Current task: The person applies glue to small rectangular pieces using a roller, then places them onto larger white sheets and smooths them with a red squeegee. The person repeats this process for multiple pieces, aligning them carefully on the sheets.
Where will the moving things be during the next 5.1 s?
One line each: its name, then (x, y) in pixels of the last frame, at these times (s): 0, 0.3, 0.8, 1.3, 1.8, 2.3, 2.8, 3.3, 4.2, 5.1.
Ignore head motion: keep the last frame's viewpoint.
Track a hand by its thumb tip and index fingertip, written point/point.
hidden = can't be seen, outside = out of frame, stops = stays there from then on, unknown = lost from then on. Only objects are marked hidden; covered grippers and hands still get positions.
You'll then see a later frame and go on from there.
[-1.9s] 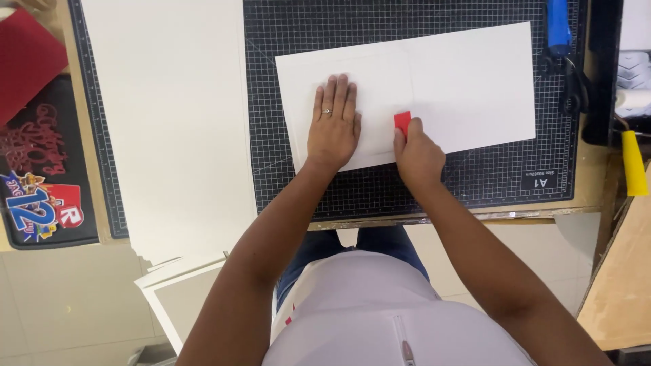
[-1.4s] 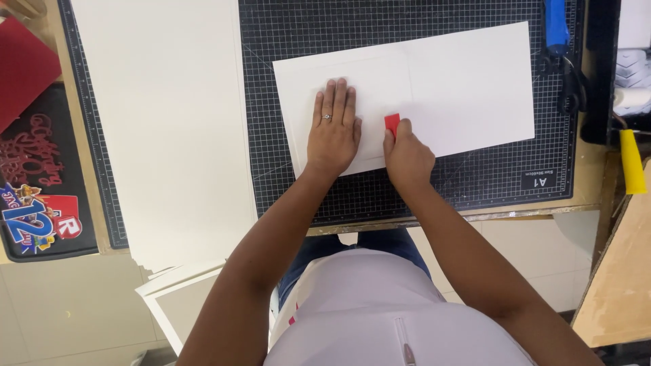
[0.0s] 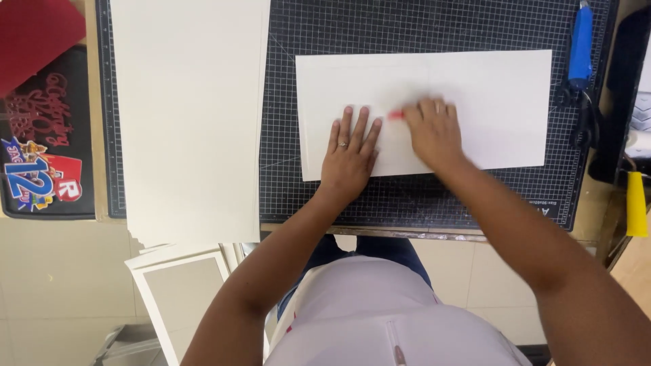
long white sheet with grey panels: (424, 114) (423, 117) (429, 114) (428, 113) (419, 175) (433, 198) (468, 160) (416, 105) (415, 119) (410, 121)
red squeegee: (398, 115) (401, 48) (391, 69) (571, 113) (571, 132) stops
square grey chipboard piece: hidden hidden hidden hidden hidden hidden outside outside outside (456, 121)
left hand: (376, 152)/(379, 121) (376, 153)/(379, 121) (378, 162)/(375, 133) (382, 157)/(381, 123) (399, 259)/(382, 203) (336, 256)/(346, 240) (338, 164)/(331, 134) (392, 138)/(390, 94) (389, 148)/(388, 106) (414, 144)/(423, 105)
right hand: (407, 119)/(408, 114) (408, 61)/(412, 42) (415, 73)/(403, 66) (577, 131)/(602, 101) (470, 241)/(471, 202) (520, 235)/(512, 225) (594, 85)/(581, 61) outside outside (495, 146)/(502, 131)

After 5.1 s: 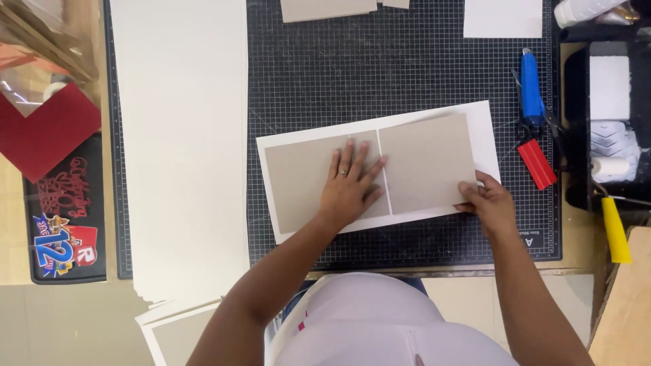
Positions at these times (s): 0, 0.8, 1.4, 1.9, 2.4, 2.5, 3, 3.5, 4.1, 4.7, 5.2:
square grey chipboard piece: (428, 164) (475, 175) outside outside stops
glue roller with yellow handle: (609, 206) (609, 206) (609, 206) (609, 206) (618, 201) (621, 203) outside (641, 180) outside outside outside
left hand: (384, 191)/(387, 158) (389, 191)/(393, 162) (579, 274)/(592, 255) (627, 244)/(620, 226) (613, 213)/(602, 191) (611, 211)/(598, 191) (611, 210)/(598, 189) (613, 210)/(596, 188) (624, 249)/(600, 223) (644, 362)/(626, 350) (625, 351)/(608, 340)
right hand: (462, 186)/(468, 172) (536, 210)/(534, 195) outside outside (614, 222)/(633, 203) (628, 221)/(635, 201) outside outside/(648, 188) outside outside outside

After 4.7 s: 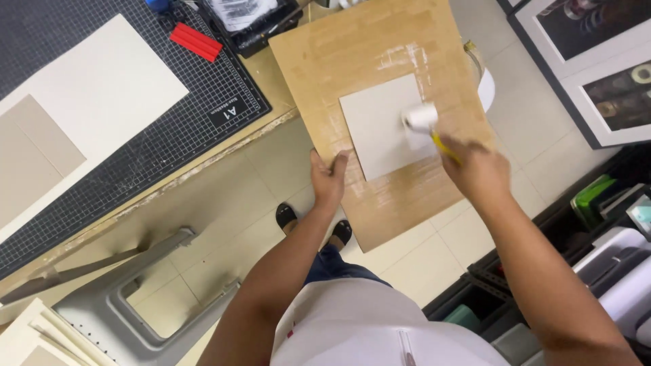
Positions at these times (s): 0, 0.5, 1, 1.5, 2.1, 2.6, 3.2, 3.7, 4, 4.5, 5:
glue roller with yellow handle: (435, 139) (443, 155) (445, 185) (419, 188) (381, 129) (369, 127) (391, 193) (403, 202) (412, 174) (396, 151) (406, 114)
right hand: (444, 157)/(442, 140) (454, 173)/(450, 157) (459, 208)/(455, 191) (432, 210)/(428, 193) (388, 150)/(387, 133) (378, 147)/(375, 130) (402, 214)/(398, 196) (416, 223)/(410, 204) (425, 195)/(420, 179) (407, 171)/(403, 154) (415, 134)/(414, 117)

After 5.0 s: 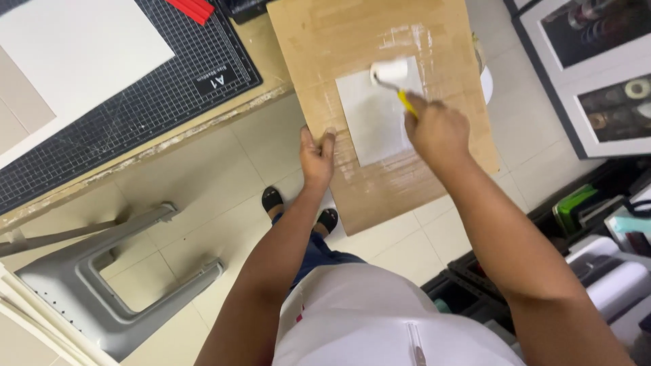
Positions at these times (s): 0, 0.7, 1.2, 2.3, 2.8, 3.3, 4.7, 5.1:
glue roller with yellow handle: (402, 96) (446, 156) (474, 154) (412, 148) (482, 86) (420, 64) (474, 99) outside
left hand: (331, 131)/(323, 132) (331, 134)/(323, 134) (331, 129)/(320, 139) (332, 131)/(326, 131) (330, 130)/(324, 130) (328, 131)/(324, 131) (315, 125)/(321, 129) (309, 132)/(299, 118)
right hand: (409, 116)/(410, 99) (458, 171)/(455, 158) (493, 167)/(479, 151) (435, 150)/(413, 143) (510, 86)/(496, 73) (446, 67)/(425, 50) (498, 100)/(479, 88) outside

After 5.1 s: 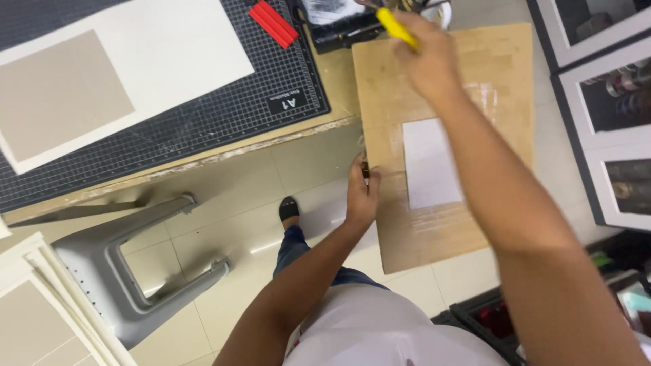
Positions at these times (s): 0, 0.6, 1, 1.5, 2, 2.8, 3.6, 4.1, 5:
square grey chipboard piece: (435, 165) (435, 165) (435, 165) (451, 162) (442, 163) (457, 151) outside (144, 42) (143, 43)
glue roller with yellow handle: (386, 17) (330, 19) stops
left hand: (374, 169)/(364, 153) (406, 199)/(398, 167) (427, 198)/(404, 164) (429, 187)/(403, 165) (423, 181)/(395, 162) (378, 171)/(372, 148) (15, 44)/outside (97, 67)/(94, 50) (101, 67)/(104, 57)
right hand: (399, 41)/(397, 14) (491, 130)/(492, 126) (485, 174)/(485, 170) (494, 165)/(492, 160) (486, 170)/(484, 163) (521, 157)/(528, 145) outside (173, 35)/(170, 19) (165, 28)/(165, 13)

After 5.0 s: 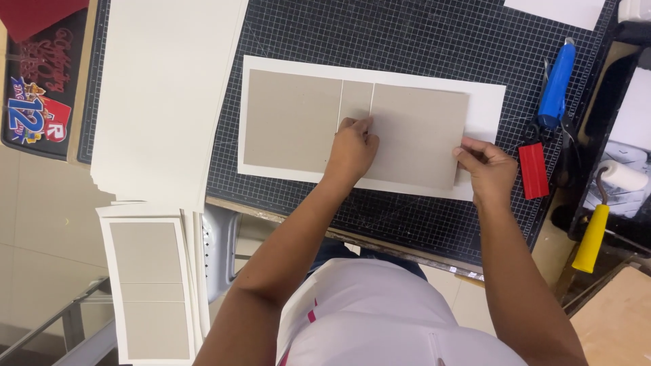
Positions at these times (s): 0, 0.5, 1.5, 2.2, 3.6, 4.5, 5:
left hand: (368, 139)/(370, 123) (369, 138)/(370, 124) (370, 137)/(369, 122) (363, 133)/(370, 121) (364, 135)/(370, 121) (363, 137)/(369, 122) (369, 123)/(376, 98)
right hand: (454, 150)/(464, 137) (454, 149)/(463, 137) (454, 148)/(463, 136) (454, 149)/(463, 136) (453, 150)/(461, 138) (453, 153)/(460, 140) (456, 131)/(466, 118)

